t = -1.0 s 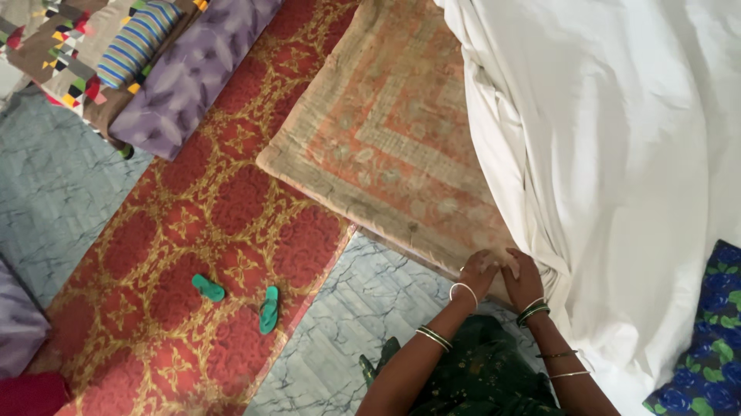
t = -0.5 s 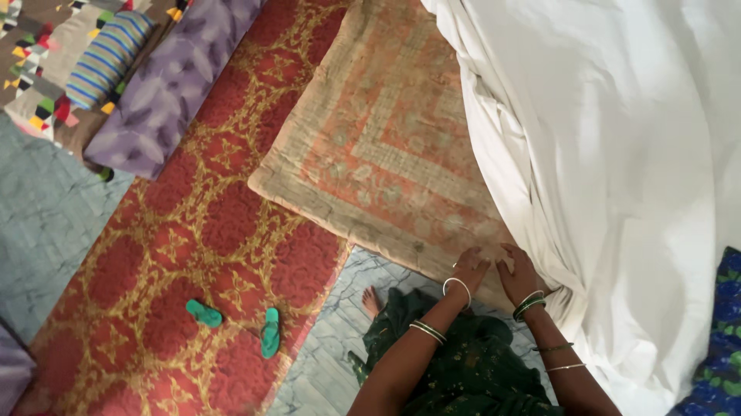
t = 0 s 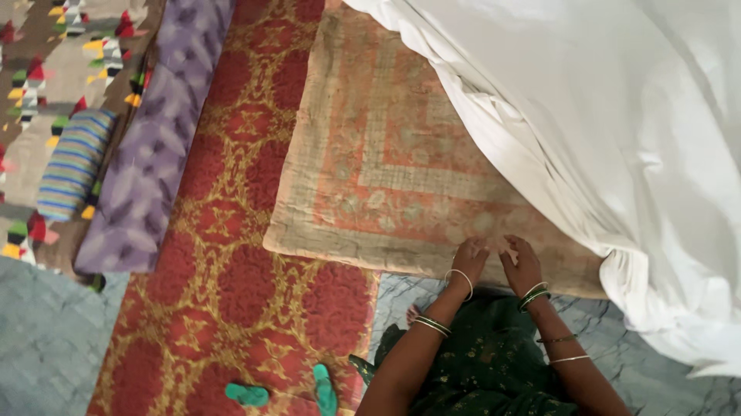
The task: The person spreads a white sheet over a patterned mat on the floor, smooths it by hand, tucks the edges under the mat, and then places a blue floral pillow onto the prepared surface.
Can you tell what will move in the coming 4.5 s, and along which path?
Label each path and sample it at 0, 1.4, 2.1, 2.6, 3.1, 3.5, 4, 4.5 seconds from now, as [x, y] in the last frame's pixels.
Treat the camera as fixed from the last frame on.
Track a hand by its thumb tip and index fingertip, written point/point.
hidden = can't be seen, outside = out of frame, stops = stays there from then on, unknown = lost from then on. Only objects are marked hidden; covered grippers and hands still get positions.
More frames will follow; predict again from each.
white sheet: [602, 121] [602, 121] [602, 121] [549, 177] [527, 183] [519, 188] [508, 189] [500, 190]
left hand: [489, 247]/[481, 235] [483, 227]/[475, 224] [480, 213]/[476, 210] [479, 210]/[476, 207] [468, 191]/[453, 193] [444, 210]/[432, 210] [407, 228]/[399, 227] [395, 234]/[386, 232]
right hand: [502, 252]/[507, 237] [506, 218]/[512, 211] [528, 177]/[536, 166] [516, 178]/[532, 166] [464, 225]/[463, 216] [454, 242]/[450, 237] [469, 219]/[470, 218] [482, 222]/[487, 209]

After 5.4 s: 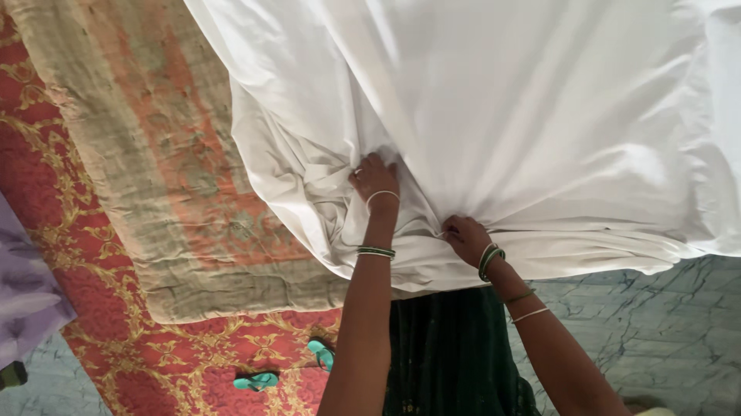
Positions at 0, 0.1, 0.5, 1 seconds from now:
left hand: [393, 166]/[373, 157] [385, 167]/[371, 165] [348, 204]/[342, 205] [326, 224]/[322, 219]
right hand: [447, 233]/[448, 229] [445, 234]/[446, 230] [437, 240]/[436, 237] [422, 252]/[416, 249]

